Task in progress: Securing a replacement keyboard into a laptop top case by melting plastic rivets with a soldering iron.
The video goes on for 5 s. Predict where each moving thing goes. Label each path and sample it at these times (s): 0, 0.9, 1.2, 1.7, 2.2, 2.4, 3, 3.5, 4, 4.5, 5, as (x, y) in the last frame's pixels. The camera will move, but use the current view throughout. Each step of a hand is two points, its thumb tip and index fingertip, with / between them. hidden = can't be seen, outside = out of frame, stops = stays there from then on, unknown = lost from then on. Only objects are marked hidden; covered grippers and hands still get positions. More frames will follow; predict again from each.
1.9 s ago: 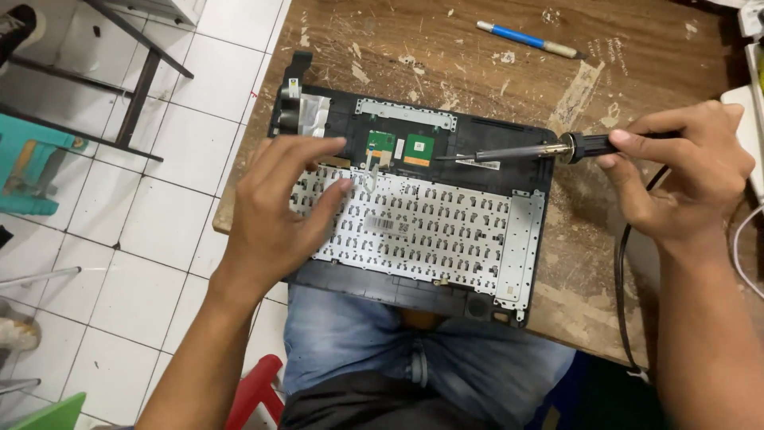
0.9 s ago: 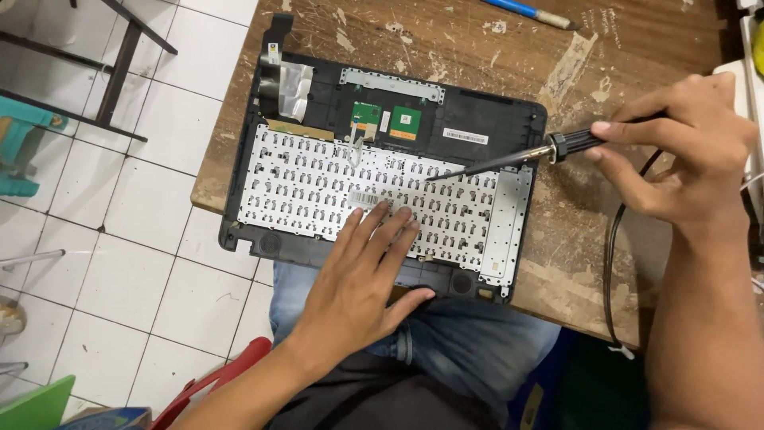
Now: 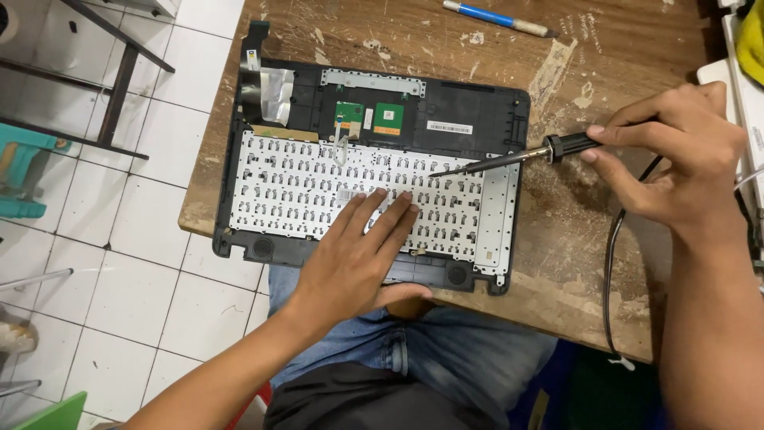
black-handled soldering iron: (552, 148) (524, 172) (520, 172) (517, 162) (502, 165) (499, 170) (495, 169) (486, 180) (504, 174) (548, 104) (505, 74)
left hand: (434, 297)/(415, 209) (445, 326)/(412, 209) (380, 260)/(411, 214) (382, 264)/(411, 213) (379, 291)/(388, 194) (365, 272)/(388, 194) (363, 262)/(387, 194) (368, 259)/(385, 195) (365, 261)/(385, 195) (382, 268)/(389, 201) (379, 270)/(391, 205)
right hand: (579, 145)/(599, 143) (555, 169)/(565, 167) (551, 168)/(558, 164) (547, 162)/(560, 158) (535, 165)/(547, 164) (532, 170)/(540, 172) (531, 164)/(538, 163) (526, 180)/(508, 166) (543, 177)/(542, 169) (582, 108)/(597, 104) (528, 82)/(547, 77)

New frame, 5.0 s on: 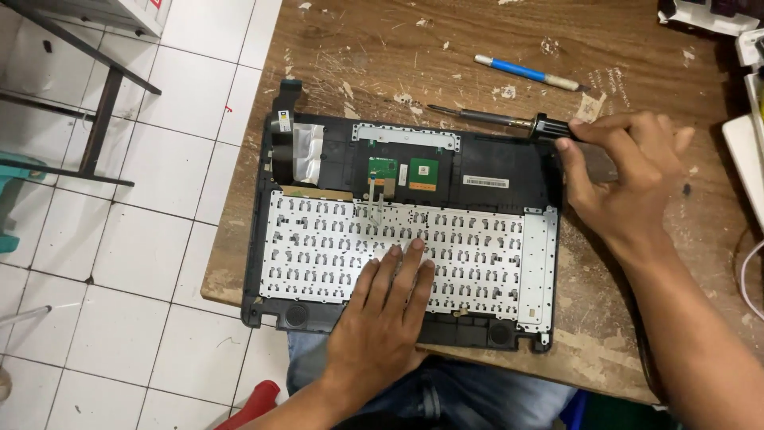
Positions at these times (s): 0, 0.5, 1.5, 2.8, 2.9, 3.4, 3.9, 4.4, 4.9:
black-handled soldering iron: (538, 127) (532, 124) (551, 152) (514, 217) (518, 218) (511, 223) (504, 222) (505, 224) (511, 225)
left hand: (415, 326)/(430, 264) (414, 318)/(437, 269) (396, 339)/(394, 263) (355, 302)/(393, 251) (356, 304)/(394, 249) (344, 305)/(394, 248) (347, 306)/(395, 249) (356, 307)/(394, 249) (354, 308)/(395, 249)
right hand: (564, 136)/(582, 132) (558, 135)/(576, 134) (580, 156)/(598, 151) (550, 217)/(554, 202) (554, 221)/(557, 204) (551, 217)/(548, 202) (553, 214)/(542, 204) (558, 217)/(538, 210) (553, 223)/(546, 209)

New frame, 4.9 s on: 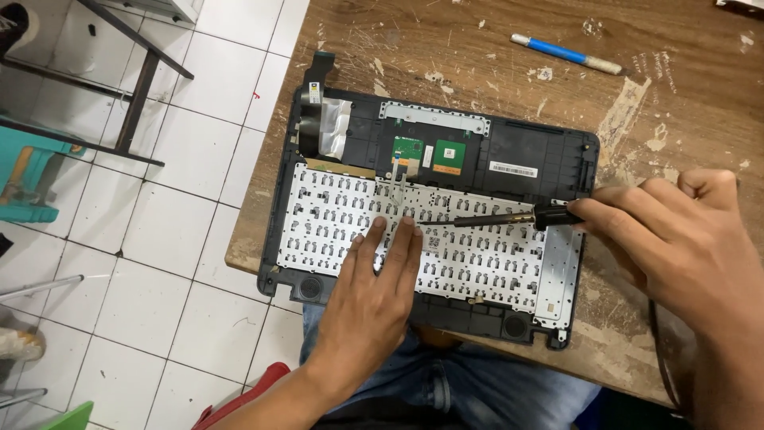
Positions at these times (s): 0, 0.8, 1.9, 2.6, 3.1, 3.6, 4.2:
black-handled soldering iron: (540, 216) (538, 215) (538, 219) (536, 233) (535, 242) (566, 216) (568, 123)
left hand: (371, 288)/(417, 231) (375, 290)/(419, 233) (376, 289)/(419, 231) (376, 293)/(418, 232) (375, 295)/(416, 231) (384, 308)/(419, 231) (402, 320)/(422, 225)
right hand: (586, 216)/(579, 202) (578, 221)/(578, 202) (585, 218)/(579, 210) (608, 258)/(571, 235) (638, 285)/(573, 254) (625, 253)/(624, 238) (614, 141)/(604, 140)

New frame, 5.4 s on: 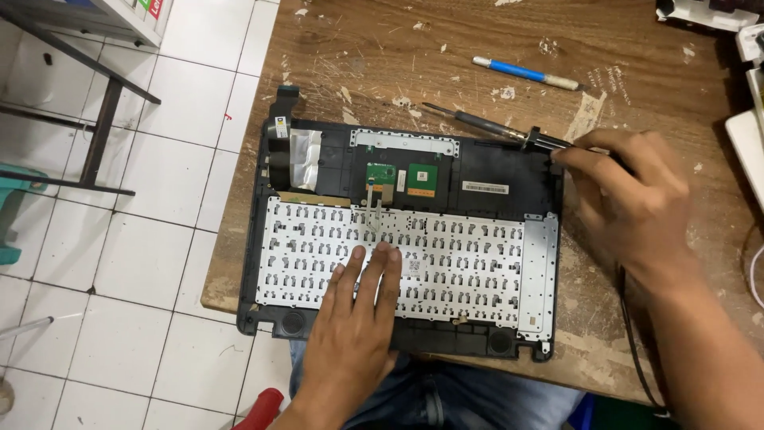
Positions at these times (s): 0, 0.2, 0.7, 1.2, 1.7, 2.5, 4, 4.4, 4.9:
black-handled soldering iron: (531, 139) (545, 192) (516, 245) (509, 245) (508, 258) (552, 227) (573, 140) (635, 209) (573, 128)
left hand: (394, 357)/(396, 256) (390, 346)/(395, 263) (379, 336)/(397, 260) (359, 325)/(396, 258) (360, 321)/(396, 258) (360, 313)/(396, 264) (488, 415)/(488, 413) outside/(524, 406) (427, 333)/(416, 311)
right hand: (578, 156)/(565, 158) (577, 192)/(577, 185) (557, 244)/(534, 239) (558, 247)/(532, 239) (567, 246)/(531, 241) (618, 228)/(579, 216) (608, 156)/(612, 116) outside (613, 175)/(625, 133)

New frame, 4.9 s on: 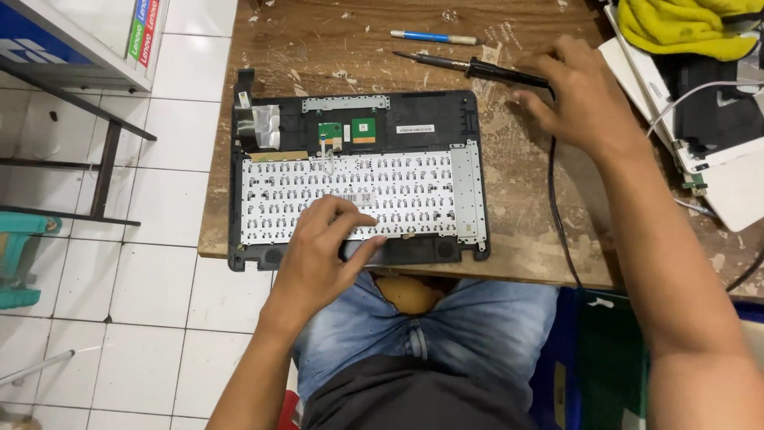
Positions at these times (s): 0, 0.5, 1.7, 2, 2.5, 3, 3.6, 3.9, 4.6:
black-handled soldering iron: (474, 67) (480, 57) (425, 43) (421, 43) (417, 43) (430, 43) (464, 113) (468, 119) (443, 129)
left hand: (382, 240)/(372, 226) (354, 231)/(346, 215) (352, 212)/(343, 204) (353, 211)/(344, 206) (353, 213)/(343, 208) (350, 211)/(340, 203) (373, 211)/(359, 191) (382, 221)/(363, 188) (392, 226)/(349, 173)
right hand: (517, 101)/(519, 67) (514, 81)/(515, 69) (452, 55)/(464, 38) (447, 57)/(458, 39) (441, 57)/(450, 39) (453, 51)/(461, 34) (485, 118)/(493, 102) (489, 119)/(495, 107) (466, 125)/(472, 115)

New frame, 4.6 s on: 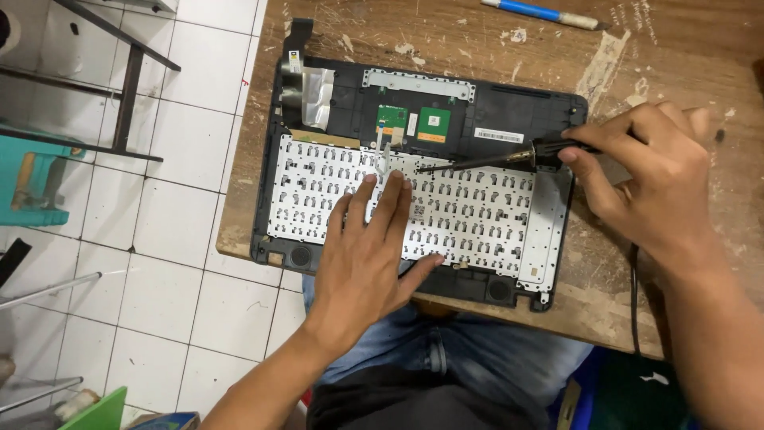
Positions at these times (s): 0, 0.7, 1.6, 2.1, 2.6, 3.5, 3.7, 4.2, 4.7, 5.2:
black-handled soldering iron: (536, 154) (602, 147) (585, 163) (580, 166) (574, 167) (570, 170) (570, 171) (576, 179) (578, 180) (622, 159)
left hand: (444, 257)/(406, 185) (473, 270)/(445, 194) (494, 274)/(458, 216) (423, 289)/(461, 217) (429, 282)/(460, 218) (431, 288)/(462, 219) (432, 292)/(462, 219) (439, 295)/(460, 219) (446, 301)/(462, 218) (444, 289)/(463, 218)
right hand: (561, 148)/(572, 138) (623, 138)/(646, 125) (602, 162)/(624, 145) (596, 167)/(615, 146) (590, 172)/(609, 150) (583, 179)/(611, 155) (583, 183)/(611, 159) (585, 186)/(619, 161) (588, 183)/(624, 162) (636, 164)/(673, 133)

